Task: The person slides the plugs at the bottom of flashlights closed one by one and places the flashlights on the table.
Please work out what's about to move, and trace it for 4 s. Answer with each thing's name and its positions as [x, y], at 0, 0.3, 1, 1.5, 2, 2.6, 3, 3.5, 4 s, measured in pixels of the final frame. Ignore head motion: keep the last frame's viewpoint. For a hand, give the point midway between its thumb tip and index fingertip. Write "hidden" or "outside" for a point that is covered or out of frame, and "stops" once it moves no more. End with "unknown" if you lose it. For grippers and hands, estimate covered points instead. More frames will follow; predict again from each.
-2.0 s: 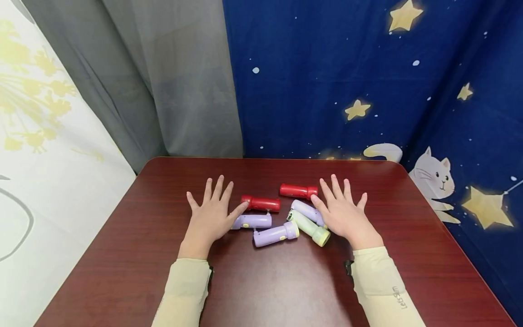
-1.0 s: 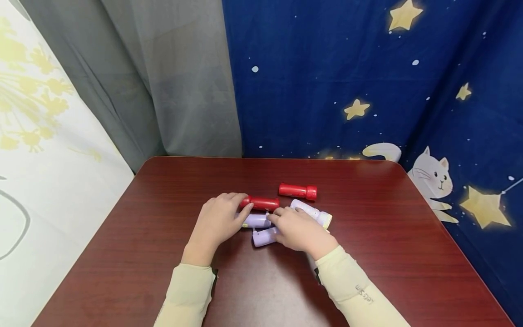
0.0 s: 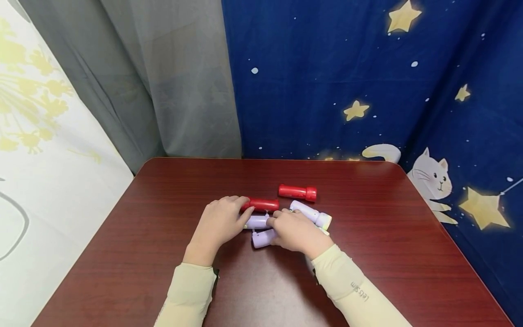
red flashlight: [297, 193] [297, 193] [294, 191] [294, 191] [295, 186] [274, 179] [269, 178] [274, 184] [273, 186]
left hand: [246, 206] [245, 206] [247, 209] [247, 208] [256, 206] [263, 185] [265, 173] [270, 179] [269, 184]
right hand: [267, 236] [274, 216] [296, 186] [300, 198] [300, 192] [275, 189] [270, 191] [271, 197] [276, 179]

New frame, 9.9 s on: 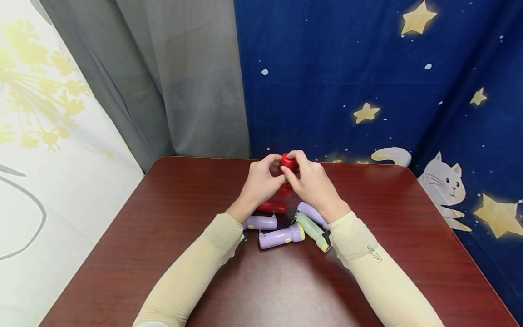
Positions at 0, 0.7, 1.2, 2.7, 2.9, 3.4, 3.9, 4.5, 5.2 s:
red flashlight: [287, 171] [287, 170] [268, 163] [233, 180] [232, 181] [232, 180] [233, 181] [232, 180] [231, 177]
left hand: [283, 167] [282, 164] [267, 155] [228, 174] [227, 174] [227, 173] [229, 168] [257, 160] [263, 170]
right hand: [282, 163] [282, 159] [285, 160] [284, 170] [285, 171] [286, 172] [285, 175] [287, 180] [299, 199]

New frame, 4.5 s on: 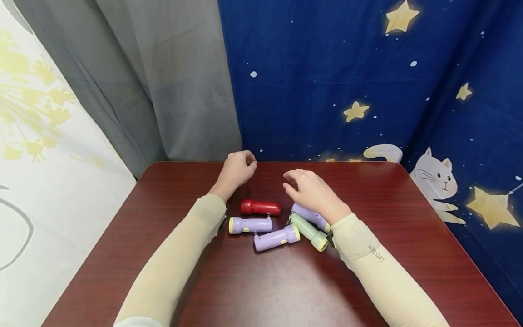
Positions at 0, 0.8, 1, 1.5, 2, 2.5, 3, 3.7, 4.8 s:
purple flashlight with yellow rim: [311, 217] [311, 217] [311, 218] [311, 218] [309, 215] [306, 209] [299, 193] [291, 177] [286, 184]
left hand: [249, 162] [255, 172] [257, 172] [257, 173] [256, 173] [256, 173] [258, 174] [270, 175] [278, 167]
right hand: [279, 181] [292, 200] [295, 205] [295, 207] [297, 209] [295, 201] [295, 188] [287, 173] [282, 172]

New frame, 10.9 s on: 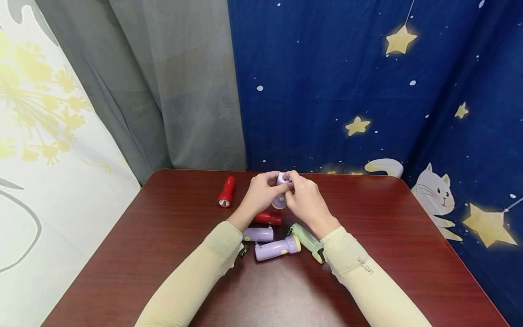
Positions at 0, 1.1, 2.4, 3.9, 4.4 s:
purple flashlight with yellow rim: [281, 190] [282, 192] [248, 183] [246, 192] [246, 192]
left hand: [285, 182] [274, 177] [244, 182] [240, 186] [240, 187]
right hand: [281, 183] [278, 178] [275, 181] [277, 193] [280, 210]

